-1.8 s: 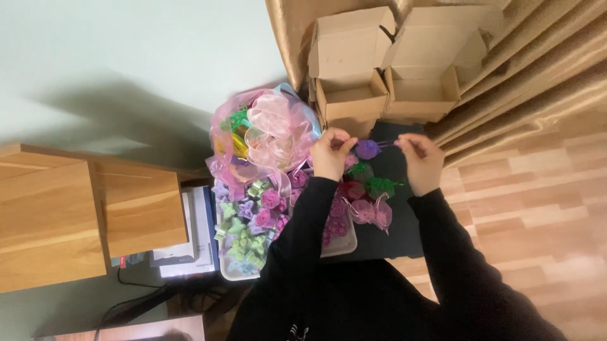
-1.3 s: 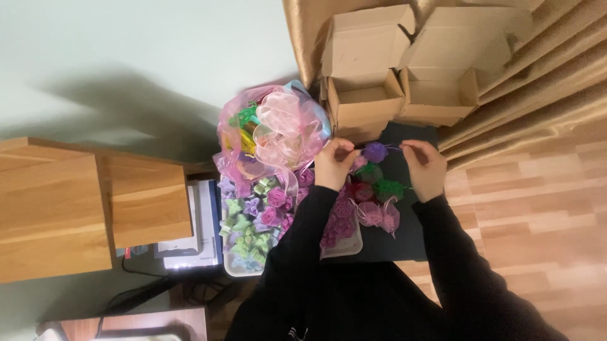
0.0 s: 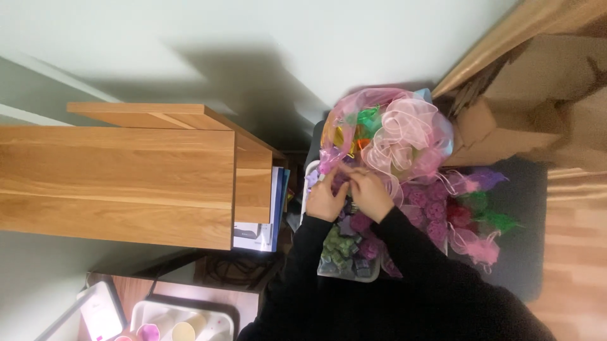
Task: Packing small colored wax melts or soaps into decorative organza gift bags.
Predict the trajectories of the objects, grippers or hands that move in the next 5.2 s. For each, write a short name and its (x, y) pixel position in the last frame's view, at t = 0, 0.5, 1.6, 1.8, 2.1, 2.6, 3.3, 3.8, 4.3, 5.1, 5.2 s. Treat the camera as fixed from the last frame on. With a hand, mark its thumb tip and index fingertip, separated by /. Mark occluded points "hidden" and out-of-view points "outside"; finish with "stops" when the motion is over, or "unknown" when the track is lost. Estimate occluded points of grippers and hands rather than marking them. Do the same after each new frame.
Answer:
pale pink organza bag: (343, 176) (391, 197) (446, 254) (437, 262) (440, 266) (435, 272) (429, 276) (417, 258) (411, 253) stops
magenta rose wax melt: hidden hidden hidden hidden hidden hidden hidden (437, 258) (437, 258) (444, 254) (457, 255)
left hand: (347, 186)/(335, 167) (378, 200)/(363, 164) (450, 265)/(436, 219) (435, 273)/(438, 246) (432, 268)/(430, 243) (426, 268)/(433, 248) (445, 297)/(450, 249) (432, 279)/(422, 231) (428, 270)/(408, 222) stops
right hand: (352, 181)/(347, 177) (412, 205)/(411, 200) (467, 261)/(466, 254) (463, 275)/(460, 269) (466, 286)/(469, 270) (453, 290)/(459, 278) (434, 299)/(421, 283) (460, 254)/(455, 240) (432, 265)/(424, 238) (433, 264)/(435, 241) (440, 262)/(446, 237)

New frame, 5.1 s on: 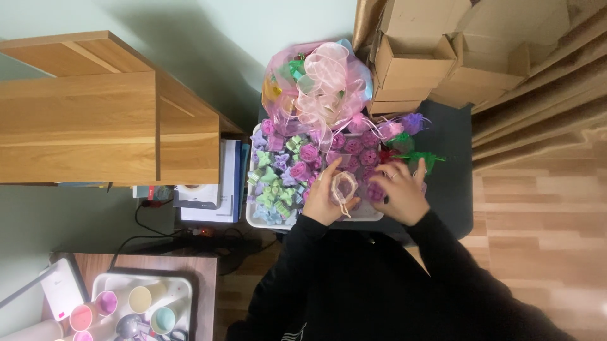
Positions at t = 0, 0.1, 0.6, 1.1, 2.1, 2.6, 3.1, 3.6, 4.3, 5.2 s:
pale pink organza bag: (343, 189) (345, 189) (352, 190) (355, 194) (360, 192) (363, 192) (361, 190) (361, 178) (369, 163) (365, 174)
magenta rose wax melt: (376, 190) (381, 184) (360, 188) (356, 192) (359, 193) (361, 191) (362, 198) (362, 189) (363, 175) (362, 183)
left hand: (357, 202)/(339, 159) (358, 201)/(340, 158) (361, 203)/(350, 159) (362, 203)/(348, 160) (382, 207)/(360, 161) (383, 208)/(362, 160) (365, 185)/(362, 165) (366, 182)/(339, 145) (368, 191)/(356, 164) (372, 199)/(355, 164)
right hand: (372, 206)/(372, 184) (373, 198)/(376, 174) (357, 202)/(365, 171) (353, 208)/(354, 175) (367, 181)/(351, 181) (370, 182)/(353, 179) (371, 181)/(354, 180) (378, 174)/(358, 168) (385, 174)/(374, 166) (369, 190)/(370, 169)

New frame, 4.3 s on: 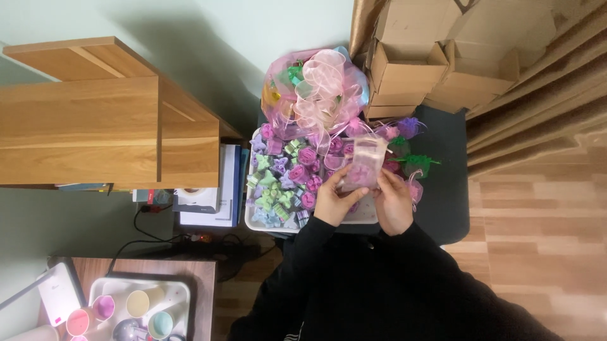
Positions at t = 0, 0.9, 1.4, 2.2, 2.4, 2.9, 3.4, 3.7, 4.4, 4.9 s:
pale pink organza bag: (366, 164) (362, 174) (362, 177) (360, 180) (362, 179) (365, 181) (366, 177) (357, 180) (367, 187) (370, 192)
left hand: (365, 191)/(353, 165) (369, 199)/(352, 165) (374, 202)/(352, 159) (365, 199)/(361, 171) (365, 198)/(360, 173) (359, 184)/(361, 168) (342, 172)/(356, 169) (330, 169)/(345, 170) (343, 167)/(356, 169) (364, 175)/(380, 178)
right hand: (382, 174)/(371, 167) (366, 190)/(367, 169) (364, 190)/(365, 174) (386, 174)/(381, 168) (401, 166)/(396, 163) (401, 168)/(393, 167) (407, 170)/(400, 168) (407, 165)/(400, 166) (356, 202)/(361, 169) (371, 194)/(369, 179)

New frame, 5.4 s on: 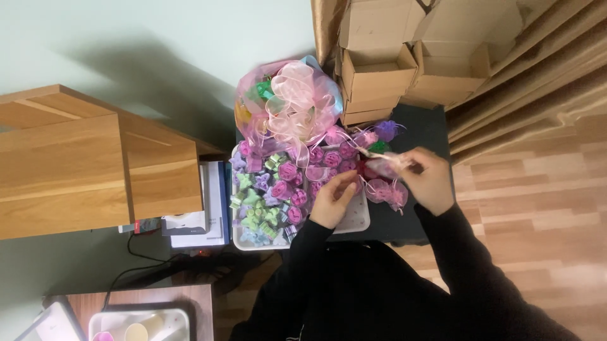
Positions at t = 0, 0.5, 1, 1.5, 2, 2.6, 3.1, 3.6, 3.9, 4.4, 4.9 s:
pale pink organza bag: (381, 168) (355, 209) (352, 208) stops
magenta rose wax melt: (377, 170) (354, 212) (351, 210) hidden hidden hidden hidden hidden hidden (350, 206) (350, 206)
purple organza drawstring bag: hidden hidden hidden hidden hidden (258, 129) (258, 129) (268, 135) (268, 125) (287, 123) (324, 161)
left hand: (354, 187)/(354, 172) (340, 197)/(339, 187) (334, 203)/(332, 194) (291, 185)/(290, 174) (274, 146)/(268, 127) (274, 149)/(246, 124) (275, 151)/(248, 128) (276, 151)/(251, 129) (277, 150)/(252, 126) (264, 147)/(276, 139) (313, 170)/(301, 150)
right hand: (394, 166)/(399, 161) (360, 213)/(354, 205) (357, 211)/(351, 201) (301, 191)/(299, 176) (274, 137)/(267, 125) (277, 138)/(273, 134) (273, 113)/(280, 114) (274, 134)/(271, 129) (278, 122)/(279, 117) (312, 123)/(307, 113) (347, 165)/(346, 157)

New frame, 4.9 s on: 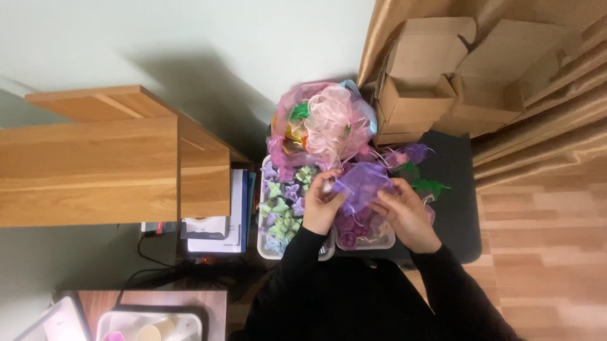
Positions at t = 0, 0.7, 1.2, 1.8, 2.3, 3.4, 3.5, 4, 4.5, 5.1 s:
purple organza drawstring bag: (361, 187) (370, 206) (353, 209) (351, 221) (307, 216) (305, 200) (310, 201) (332, 206) (347, 206) (355, 210)
magenta rose wax melt: hidden hidden hidden hidden hidden (316, 185) (319, 194) (342, 196) (356, 198) (359, 199)
left hand: (346, 194)/(337, 173) (360, 218)/(355, 191) (350, 211)/(340, 191) (358, 249)/(350, 191) (326, 218)/(308, 196) (323, 207)/(304, 181) (326, 210)/(310, 180) (348, 214)/(334, 183) (357, 211)/(349, 182) (374, 222)/(350, 179)
right hand: (382, 192)/(380, 184) (387, 211)/(387, 199) (366, 214)/(363, 206) (361, 229)/(351, 204) (336, 202)/(330, 194) (323, 198)/(321, 164) (325, 208)/(322, 173) (338, 209)/(341, 181) (353, 211)/(358, 186) (359, 208)/(363, 191)

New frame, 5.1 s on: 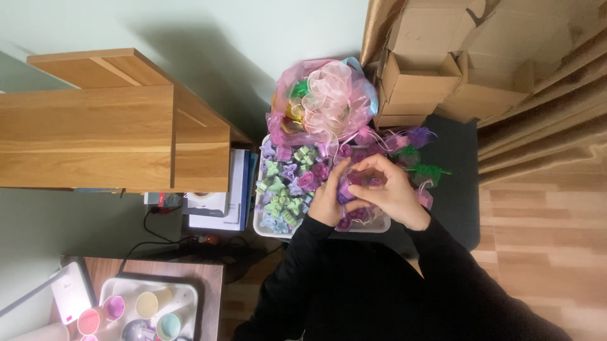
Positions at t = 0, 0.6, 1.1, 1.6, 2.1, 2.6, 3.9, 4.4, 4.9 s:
purple organza drawstring bag: (348, 190) (355, 189) (363, 185) (366, 177) (360, 187) (361, 199) (370, 181) stops
magenta rose wax melt: (354, 180) (364, 172) (377, 165) (381, 170) (371, 177) (359, 180) (367, 188) (367, 188) (361, 187)
left hand: (368, 205)/(346, 159) (369, 201)/(353, 157) (364, 191)/(358, 172) (367, 193)/(364, 184) (374, 199)/(351, 155) (368, 192)/(357, 165) (378, 190)/(372, 170) (387, 202)/(374, 174) (384, 200)/(367, 166)
right hand: (352, 189)/(358, 172) (375, 173)/(382, 161) (385, 166)/(392, 156) (379, 173)/(391, 163) (367, 189)/(374, 168) (385, 170)/(378, 160) (382, 174)/(373, 160) (377, 181)/(379, 175) (390, 188)/(390, 174)

